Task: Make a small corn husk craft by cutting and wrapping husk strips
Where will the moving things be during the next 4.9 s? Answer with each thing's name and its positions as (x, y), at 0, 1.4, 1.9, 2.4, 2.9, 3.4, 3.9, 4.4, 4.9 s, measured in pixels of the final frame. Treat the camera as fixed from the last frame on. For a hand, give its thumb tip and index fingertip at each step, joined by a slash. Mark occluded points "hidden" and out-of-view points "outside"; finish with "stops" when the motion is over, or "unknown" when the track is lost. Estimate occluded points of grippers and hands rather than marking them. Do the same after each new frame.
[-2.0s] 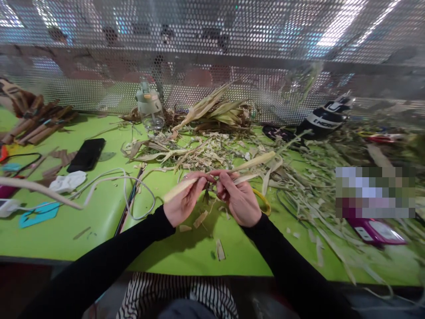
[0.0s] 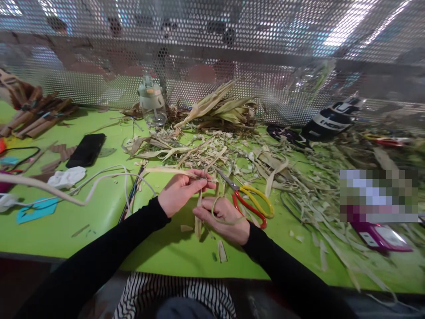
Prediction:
small wrapped corn husk craft: (202, 182) (212, 188) (210, 190) (214, 185) (202, 179) (211, 187) (210, 184) (208, 188) (205, 189)
left hand: (209, 178)/(210, 178) (212, 192)/(216, 191) (227, 206)/(224, 209) (216, 185)/(217, 184) (207, 175)/(209, 173) (216, 192)/(214, 191) (215, 189)/(213, 183) (214, 187)/(213, 186) (218, 193)/(215, 191)
right hand: (195, 207)/(209, 221) (223, 175)/(219, 173) (207, 186)/(207, 189) (223, 180)/(223, 187) (210, 191)/(204, 187) (216, 183)/(214, 184) (212, 196)/(212, 179) (216, 200)/(203, 196) (206, 207)/(200, 201)

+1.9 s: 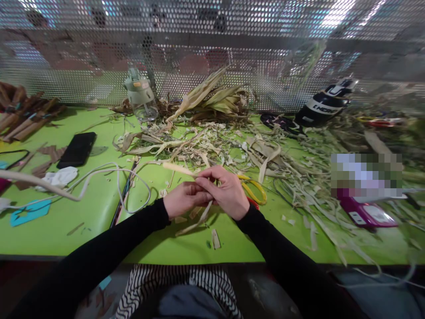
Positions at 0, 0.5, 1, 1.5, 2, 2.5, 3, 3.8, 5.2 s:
small wrapped corn husk craft: (201, 181) (205, 175) (193, 170) (202, 177) (201, 174) (199, 179) (196, 180) (202, 176) (203, 175)
left hand: (218, 195)/(215, 198) (206, 175)/(208, 175) (197, 166)/(200, 164) (207, 182)/(206, 181) (206, 179)/(205, 174) (204, 177)/(204, 177) (208, 182)/(206, 181) (208, 181)/(205, 178) (206, 179)/(204, 179)
right hand: (198, 177)/(198, 180) (214, 170)/(214, 177) (202, 182)/(196, 178) (207, 173)/(205, 175) (203, 187)/(204, 169) (207, 190)/(194, 186) (198, 197)/(191, 192) (206, 175)/(206, 178) (207, 175)/(205, 174)

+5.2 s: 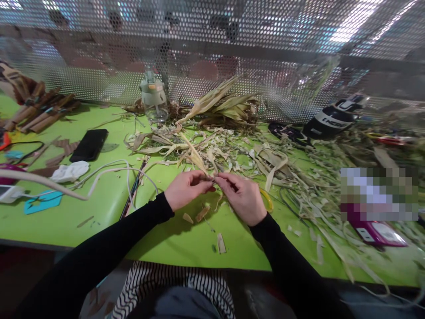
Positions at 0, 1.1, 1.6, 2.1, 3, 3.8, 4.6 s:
small wrapped corn husk craft: (212, 179) (215, 191) (203, 195) (200, 197) (218, 204) (222, 202) (222, 198)
left hand: (215, 183)/(213, 183) (221, 195)/(222, 205) unknown
right hand: (216, 180)/(214, 178) (216, 184)/(206, 175) (205, 210)/(197, 199) (204, 209)/(194, 203) (224, 201)/(220, 199) (228, 192)/(229, 198) (230, 192)/(229, 196)

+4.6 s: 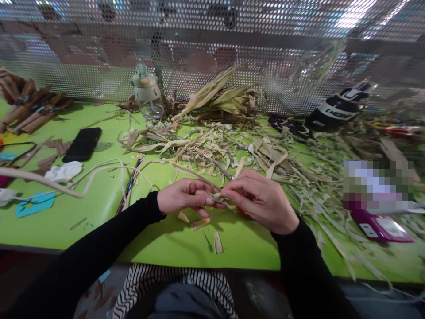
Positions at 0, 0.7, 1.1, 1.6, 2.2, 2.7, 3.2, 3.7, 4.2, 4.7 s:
small wrapped corn husk craft: (218, 197) (217, 196) (216, 195) (217, 193) (219, 193) (217, 192) (216, 193) (217, 193) (219, 191) (215, 187)
left hand: (216, 203)/(223, 198) (218, 199)/(220, 196) (218, 199)/(218, 195) (217, 196)/(217, 192) (219, 196)/(219, 195) (221, 197)/(219, 194) (221, 195)/(221, 195) (214, 188)/(216, 189) (218, 195)/(217, 188) (217, 189)/(211, 187)
right hand: (225, 191)/(225, 194) (222, 190)/(223, 194) (221, 193)/(224, 198) (223, 187)/(225, 191) (222, 186)/(224, 191) (219, 185)/(221, 190) (218, 186)/(221, 191) (220, 186)/(223, 189) (221, 184)/(225, 190) (219, 182)/(221, 187)

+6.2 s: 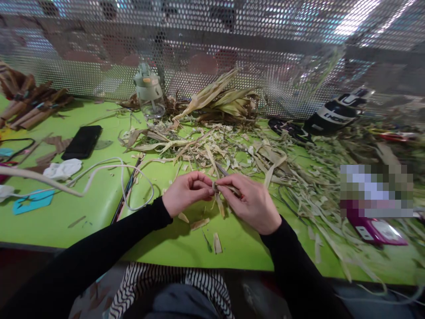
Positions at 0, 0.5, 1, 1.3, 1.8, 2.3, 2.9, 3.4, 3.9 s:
small wrapped corn husk craft: (216, 187) (213, 190) (214, 190) (214, 187) (213, 185) (213, 187) (212, 176) (220, 178) (214, 181)
left hand: (217, 190)/(212, 185) (215, 189)/(210, 186) (214, 191)/(212, 188) (215, 189)/(210, 186) (214, 186)/(211, 181) (214, 186)/(211, 184) (209, 175)/(202, 175) (209, 180)/(205, 182) (213, 188)/(215, 178)
right hand: (220, 186)/(217, 186) (217, 186)/(217, 188) (218, 188)/(217, 189) (216, 185)/(217, 186) (217, 181)/(218, 184) (215, 183)/(216, 187) (207, 186)/(225, 163) (220, 179)/(225, 179) (207, 186)/(215, 191)

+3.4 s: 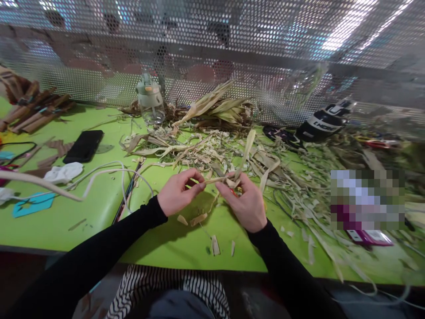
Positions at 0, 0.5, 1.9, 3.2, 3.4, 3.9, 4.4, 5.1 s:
small wrapped corn husk craft: (218, 181) (212, 184) (196, 172) (216, 195) (216, 200) (210, 191) (205, 177) (205, 183)
left hand: (207, 183)/(203, 185) (211, 190)/(212, 181) (199, 166)/(203, 168) (221, 199)/(218, 206) (223, 203)/(218, 210) (211, 187)/(210, 192) (207, 179)/(207, 176) (213, 188)/(208, 181)
right hand: (218, 182)/(223, 182) (205, 189)/(213, 193) (190, 204)/(198, 215) (213, 182)/(216, 189) (211, 182)/(212, 188) (222, 174)/(219, 182) (201, 193)/(206, 205) (212, 184)/(210, 185)

